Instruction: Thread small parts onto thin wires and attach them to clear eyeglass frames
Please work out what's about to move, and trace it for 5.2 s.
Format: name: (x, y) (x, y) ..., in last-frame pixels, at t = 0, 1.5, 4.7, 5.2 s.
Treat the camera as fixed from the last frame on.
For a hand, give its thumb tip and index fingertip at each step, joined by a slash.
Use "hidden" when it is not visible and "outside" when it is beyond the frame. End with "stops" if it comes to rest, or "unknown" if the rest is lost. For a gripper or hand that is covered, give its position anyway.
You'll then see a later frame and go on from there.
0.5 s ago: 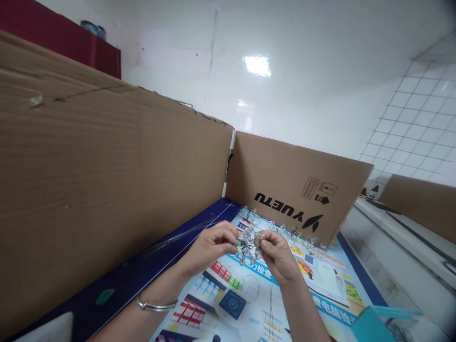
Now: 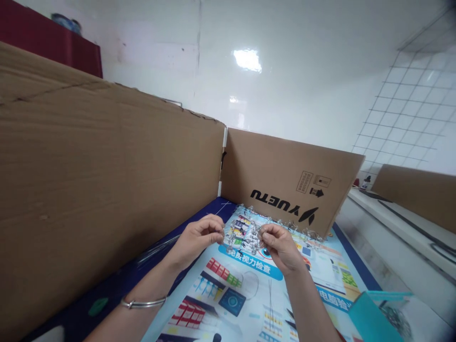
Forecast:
silver wire ornament: (247, 239) (255, 247) hidden hidden
left hand: (222, 237)/(221, 236) (241, 247)/(239, 243) unknown

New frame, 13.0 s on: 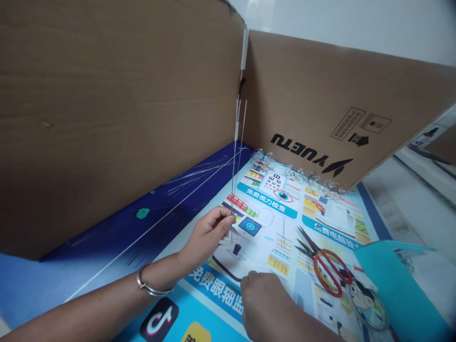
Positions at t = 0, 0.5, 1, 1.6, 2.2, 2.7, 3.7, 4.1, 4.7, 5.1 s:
bundle of thin silver wires: (235, 171) (249, 183) (255, 199) (266, 230) (250, 195) (256, 203) (267, 209) (270, 207) (260, 210) (259, 214)
left hand: (232, 217)/(232, 222) (241, 229)/(241, 233) (248, 243)/(249, 247) (254, 250)/(259, 253) (247, 239)/(249, 244) (247, 239)/(249, 243) (245, 244)/(241, 249) (245, 243)/(241, 248) (243, 247)/(241, 249) (242, 251)/(240, 249)
right hand: (248, 308)/(247, 298) (257, 285)/(255, 293) (255, 262)/(251, 265) (252, 258)/(251, 264) (249, 278)/(245, 282) (242, 302)/(244, 304) (242, 244)/(238, 243) (244, 237)/(240, 239) (242, 243)/(236, 247) (242, 243)/(237, 247)

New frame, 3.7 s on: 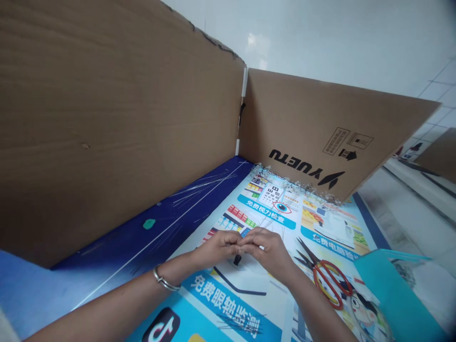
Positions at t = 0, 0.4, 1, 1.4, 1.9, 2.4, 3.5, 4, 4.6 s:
bundle of thin silver wires: (264, 217) (266, 215) (258, 217) (257, 221) (254, 219) (252, 222) stops

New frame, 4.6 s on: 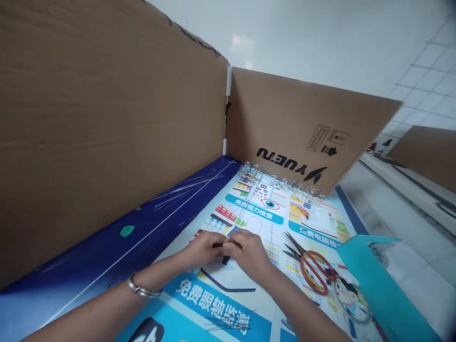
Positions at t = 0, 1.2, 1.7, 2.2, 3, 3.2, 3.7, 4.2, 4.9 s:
bundle of thin silver wires: (240, 219) (241, 226) (243, 227) (246, 228) (246, 226) (245, 232) (248, 232) (251, 237) (251, 243)
red-handled scissors: (308, 262) (308, 262) (308, 262) (308, 262) (304, 260) (303, 260) (289, 276) (265, 275) (262, 275)

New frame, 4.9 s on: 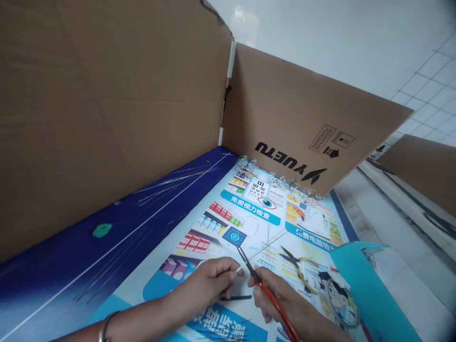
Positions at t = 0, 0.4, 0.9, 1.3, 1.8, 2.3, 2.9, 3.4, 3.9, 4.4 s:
bundle of thin silver wires: (255, 256) (238, 217) (239, 210) (235, 209) (241, 226) (251, 249) (257, 272) (256, 274) (256, 276) (260, 273)
red-handled scissors: (264, 288) (269, 281) (267, 280) (267, 281) (269, 281) (269, 288) (270, 297) (269, 299) stops
left hand: (241, 272)/(241, 282) (227, 246)/(232, 251) (227, 245)/(232, 248) (227, 245)/(231, 248) (226, 247)/(228, 254) (241, 280)/(237, 282) (243, 299)/(244, 298) (243, 301)/(245, 301) (243, 298)/(244, 302) (243, 295)/(243, 300)
right hand: (254, 291)/(251, 290) (260, 282)/(259, 276) (260, 288)/(260, 281) (262, 291)/(262, 284) (261, 297)/(266, 287) (265, 300)/(265, 294) (264, 314)/(267, 307) (265, 314)/(260, 306) (264, 317)/(260, 308) (264, 320)/(258, 308)

